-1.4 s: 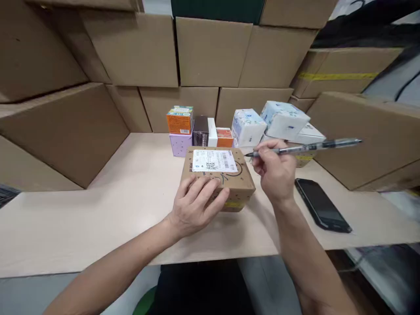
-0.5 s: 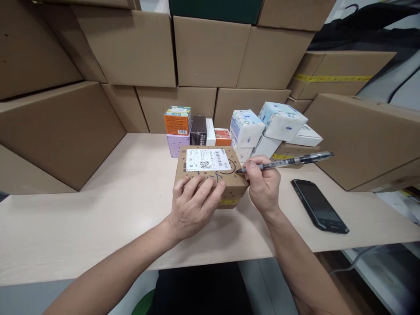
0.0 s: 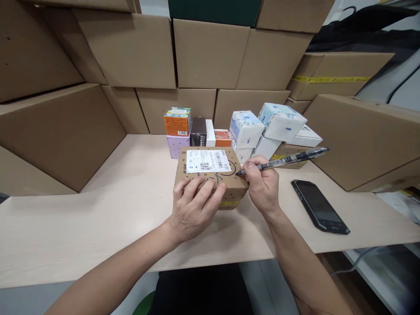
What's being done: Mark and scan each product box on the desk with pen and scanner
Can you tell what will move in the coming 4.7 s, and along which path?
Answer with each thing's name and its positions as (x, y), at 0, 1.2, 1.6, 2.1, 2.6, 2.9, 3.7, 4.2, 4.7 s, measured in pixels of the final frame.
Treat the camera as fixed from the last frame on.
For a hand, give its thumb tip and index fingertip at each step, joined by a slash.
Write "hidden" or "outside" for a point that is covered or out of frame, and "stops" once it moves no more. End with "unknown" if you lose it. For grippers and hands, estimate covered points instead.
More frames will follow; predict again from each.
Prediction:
black pen: (282, 162) (249, 176) (249, 186) (252, 187) stops
black handheld scanner: (320, 207) (320, 207) (320, 207) (320, 207) (313, 198) (311, 197) (270, 189) (252, 191) (249, 191)
right hand: (247, 162)/(245, 171) (246, 190)/(251, 192) (245, 189)/(251, 192) (273, 191)/(287, 183) (298, 199)/(326, 192) (298, 197)/(325, 192) (248, 201)/(291, 173) (236, 201)/(277, 177) (236, 201)/(275, 176)

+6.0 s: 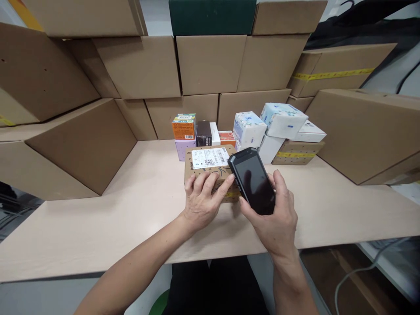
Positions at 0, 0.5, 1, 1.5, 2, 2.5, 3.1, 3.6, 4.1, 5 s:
brown dotted cardboard box with shipping label: (212, 171) (212, 172) (216, 171) (216, 171) (215, 170) (153, 167) (144, 146) (145, 140) stops
black handheld scanner: (253, 181) (254, 181) (300, 184) (320, 194) (316, 191) (324, 199) stops
orange and green Binking box: (184, 127) (184, 127) (184, 127) (184, 127) (184, 127) (184, 127) (184, 127) (188, 124) (197, 177) (201, 195)
left hand: (219, 188)/(231, 177) (218, 188)/(230, 176) (217, 187)/(227, 175) (221, 188)/(225, 174) (217, 187)/(223, 172) (158, 181)/(155, 164) (152, 147)/(147, 135) (198, 123)/(181, 115) (200, 192)/(199, 168) unknown
right hand: (242, 196)/(278, 169) (244, 195)/(280, 169) (284, 194)/(326, 173) (310, 199)/(342, 187) (308, 196)/(336, 185) (268, 179)/(269, 168) (206, 200)/(211, 199) (206, 199)/(211, 199) (220, 186)/(221, 188) (221, 194)/(219, 189)

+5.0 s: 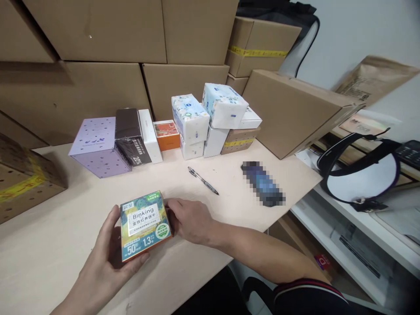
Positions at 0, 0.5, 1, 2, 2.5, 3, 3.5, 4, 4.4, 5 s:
orange and green Binking box: (144, 226) (146, 222) (148, 221) (149, 223) (152, 223) (152, 221) (152, 205) (153, 204) (160, 198) (154, 197)
right hand: (171, 217)/(168, 209) (171, 216)/(167, 206) (167, 202)/(165, 191) (162, 258)/(154, 187) (164, 257)/(158, 184) (165, 254)/(159, 184) (165, 231)/(162, 177) (163, 230)/(165, 173) (167, 217)/(172, 168) (165, 219)/(166, 180)

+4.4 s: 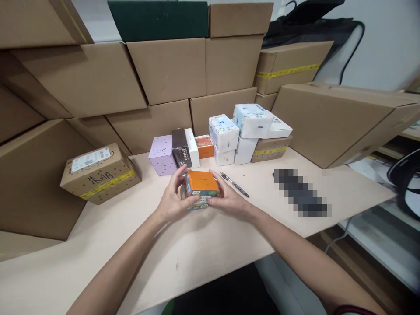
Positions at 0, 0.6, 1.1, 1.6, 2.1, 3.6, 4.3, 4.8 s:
black pen: (235, 184) (235, 184) (226, 178) (236, 177) (233, 181) (223, 176) (222, 184) (219, 186)
orange and green Binking box: (201, 188) (197, 188) (193, 202) (201, 211) (198, 202) stops
left hand: (200, 197)/(187, 166) (195, 204)/(191, 175) (199, 224)/(198, 190) (192, 245)/(191, 188) (203, 219)/(189, 181) (201, 214)/(188, 184) (207, 225)/(216, 218) (205, 224)/(211, 219)
right hand: (207, 199)/(209, 169) (205, 204)/(205, 177) (234, 185)/(228, 182) (229, 178)/(224, 169) (226, 171)/(216, 173) (207, 178)/(206, 173) (199, 189)/(199, 193) (199, 190)/(198, 196)

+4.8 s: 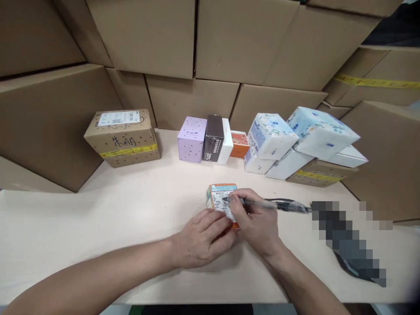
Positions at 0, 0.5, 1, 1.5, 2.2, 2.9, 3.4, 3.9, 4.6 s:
black pen: (269, 204) (263, 200) (261, 199) (249, 182) (246, 192) stops
black handheld scanner: (348, 243) (348, 243) (348, 243) (348, 243) (348, 243) (302, 217) (237, 193) stops
orange and green Binking box: (222, 203) (222, 204) (221, 204) (226, 203) (226, 200) (225, 201) (213, 192) stops
left hand: (225, 237)/(235, 233) (226, 236)/(235, 234) (226, 237)/(235, 233) (223, 228)/(233, 228) (223, 224)/(231, 224) (221, 226)/(231, 224) (217, 213)/(225, 205) (216, 212)/(224, 195) (215, 211)/(225, 194)
right hand: (233, 196)/(228, 202) (231, 195)/(227, 203) (229, 197)/(228, 206) (245, 191)/(245, 188) (310, 200)/(343, 191) (295, 212)/(315, 198) (233, 207)/(246, 176) (235, 208)/(250, 178) (236, 209)/(249, 176)

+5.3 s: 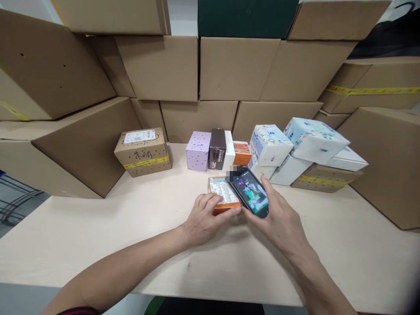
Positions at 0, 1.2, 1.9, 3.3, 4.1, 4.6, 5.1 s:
black pen: (251, 195) (251, 195) (243, 187) (256, 178) (249, 188) (246, 189) (239, 195)
black handheld scanner: (249, 192) hidden (331, 225) stops
orange and green Binking box: (224, 194) (172, 180) (161, 171) stops
lilac dotted box: (198, 151) (198, 151) (198, 151) (218, 188) (220, 195) (219, 196) (213, 194)
left hand: (222, 213)/(238, 208) (163, 187)/(169, 181) (196, 172)/(197, 157) (208, 215)/(198, 184) (213, 224)/(225, 214) (197, 196)/(207, 200) (199, 206)/(201, 185)

